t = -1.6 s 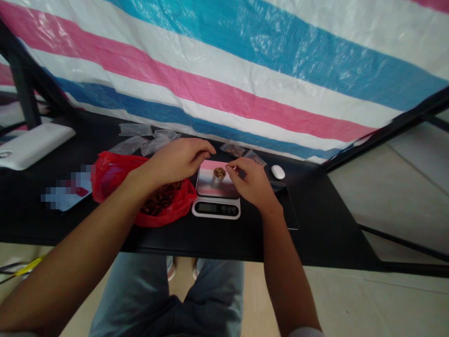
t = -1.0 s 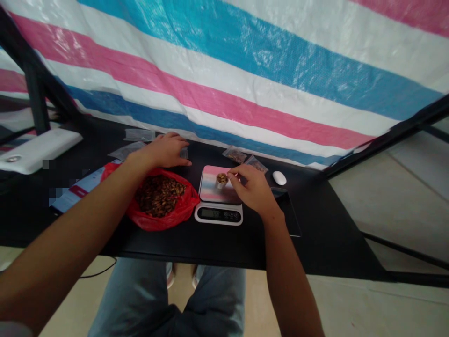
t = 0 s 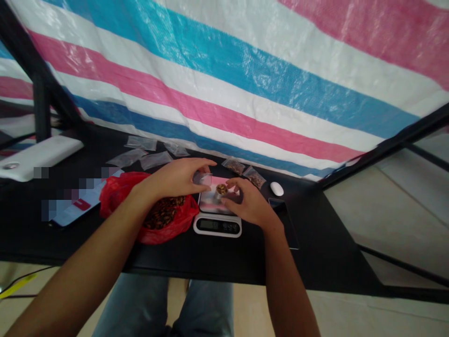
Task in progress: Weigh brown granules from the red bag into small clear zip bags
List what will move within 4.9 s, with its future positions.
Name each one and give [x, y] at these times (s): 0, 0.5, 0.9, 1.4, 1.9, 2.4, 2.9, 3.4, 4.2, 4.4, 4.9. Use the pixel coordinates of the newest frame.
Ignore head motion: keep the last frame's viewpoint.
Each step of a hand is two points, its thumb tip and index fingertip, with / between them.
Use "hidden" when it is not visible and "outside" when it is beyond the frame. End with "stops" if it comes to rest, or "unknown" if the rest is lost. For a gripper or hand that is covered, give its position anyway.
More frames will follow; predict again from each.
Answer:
small clear plastic cup: [222, 192] [223, 191] [222, 191] [223, 191] [223, 191] [224, 186] [228, 179] [229, 184] [224, 191] stops
small clear zip bag: [203, 179] [206, 187] [207, 187] [207, 189] [208, 189] [208, 185] [206, 178] [194, 162] [185, 165] [192, 167] [192, 172]
left hand: [209, 186]/[216, 164] [211, 198]/[220, 172] [218, 201]/[223, 173] [219, 201]/[223, 174] [221, 202]/[226, 174] [219, 197]/[225, 169] [216, 183]/[220, 163] [198, 159]/[197, 149] [192, 160]/[187, 145] [199, 167]/[193, 153] [164, 186]/[146, 178]
right hand: [225, 199]/[226, 186] [222, 197]/[223, 188] [222, 197]/[218, 185] [223, 197]/[221, 187] [221, 191]/[221, 184] [225, 188]/[225, 173] [227, 186]/[234, 173] [228, 190]/[226, 177] [226, 189]/[224, 178] stops

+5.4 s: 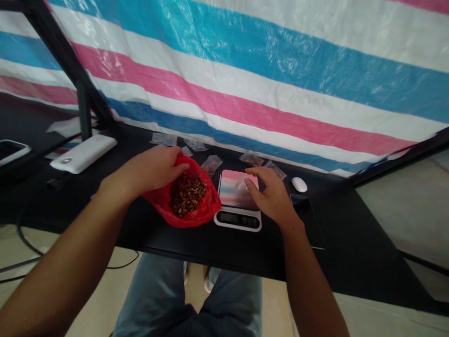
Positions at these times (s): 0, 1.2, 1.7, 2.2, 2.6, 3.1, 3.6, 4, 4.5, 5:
left hand: [185, 164]/[183, 159] [189, 186]/[196, 188] unknown
right hand: [246, 180]/[243, 173] [255, 176]/[255, 160] [256, 176]/[254, 162] [258, 175]/[257, 160] [260, 175]/[256, 162] [259, 175]/[254, 168] stops

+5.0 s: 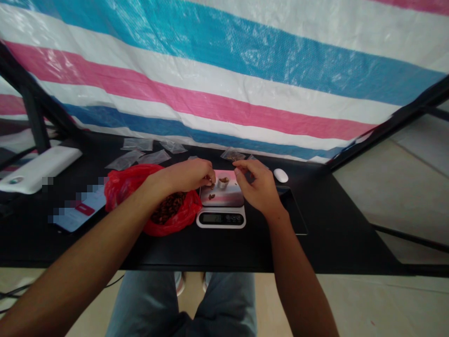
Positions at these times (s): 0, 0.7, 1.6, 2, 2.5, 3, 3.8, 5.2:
left hand: [209, 182]/[212, 189] [208, 189]/[211, 194] [214, 181]/[217, 183] [209, 195]/[211, 202] [221, 175]/[228, 176] [175, 201]/[185, 193] [178, 196]/[185, 196] [214, 172]/[222, 177]

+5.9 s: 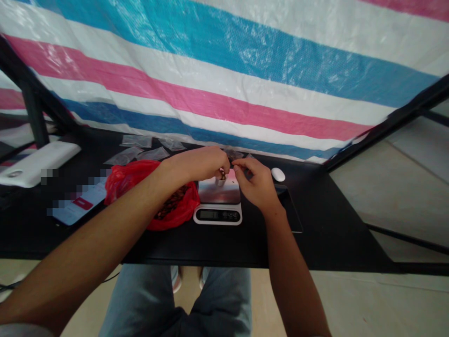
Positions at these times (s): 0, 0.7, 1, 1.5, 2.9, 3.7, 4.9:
left hand: [220, 174]/[223, 181] [190, 174]/[194, 180] [178, 197]/[191, 191] [182, 193]/[190, 191] [179, 197]/[189, 196] [172, 194]/[181, 196] [220, 175]/[225, 182]
right hand: [236, 168]/[230, 167] [235, 168]/[230, 166] [232, 170]/[227, 168] stops

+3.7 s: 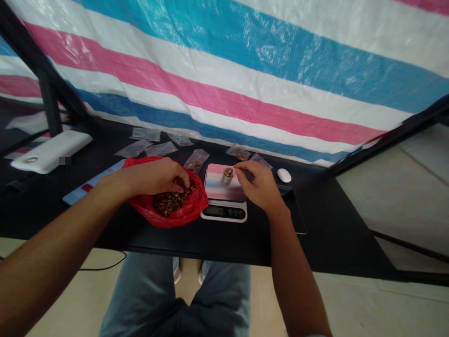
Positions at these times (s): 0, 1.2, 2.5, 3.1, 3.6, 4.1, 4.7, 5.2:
left hand: [180, 188]/[188, 190] [228, 172]/[233, 179] [225, 164]/[229, 167] [217, 174]/[216, 173] [214, 166]/[214, 167] [223, 167]/[222, 169] [223, 168]/[223, 170] [172, 197]/[179, 188]
right hand: [237, 171]/[232, 171] [239, 169]/[234, 169] [240, 170]/[235, 169] [240, 192]/[238, 193] [241, 169]/[238, 171] [234, 168]/[232, 170] [236, 168]/[232, 168] [239, 168]/[234, 167]

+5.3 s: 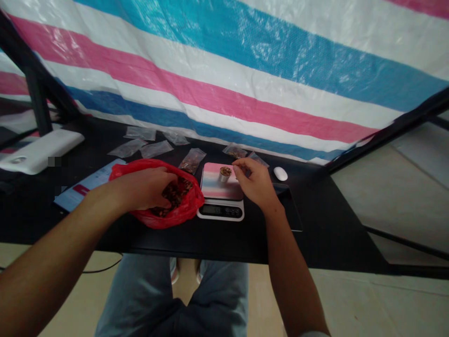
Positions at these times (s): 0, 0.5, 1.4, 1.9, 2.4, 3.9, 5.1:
left hand: [167, 199]/[174, 189] [167, 186]/[174, 189] [222, 166]/[227, 172] [225, 170]/[228, 177] [226, 170]/[231, 172] [224, 168]/[229, 169] [217, 182]/[218, 183]
right hand: [235, 167]/[231, 168] [234, 168]/[230, 169] [234, 168]/[231, 170] [235, 169]/[230, 170] [236, 169]/[232, 171] [231, 169]/[227, 168] [244, 164]/[237, 162]

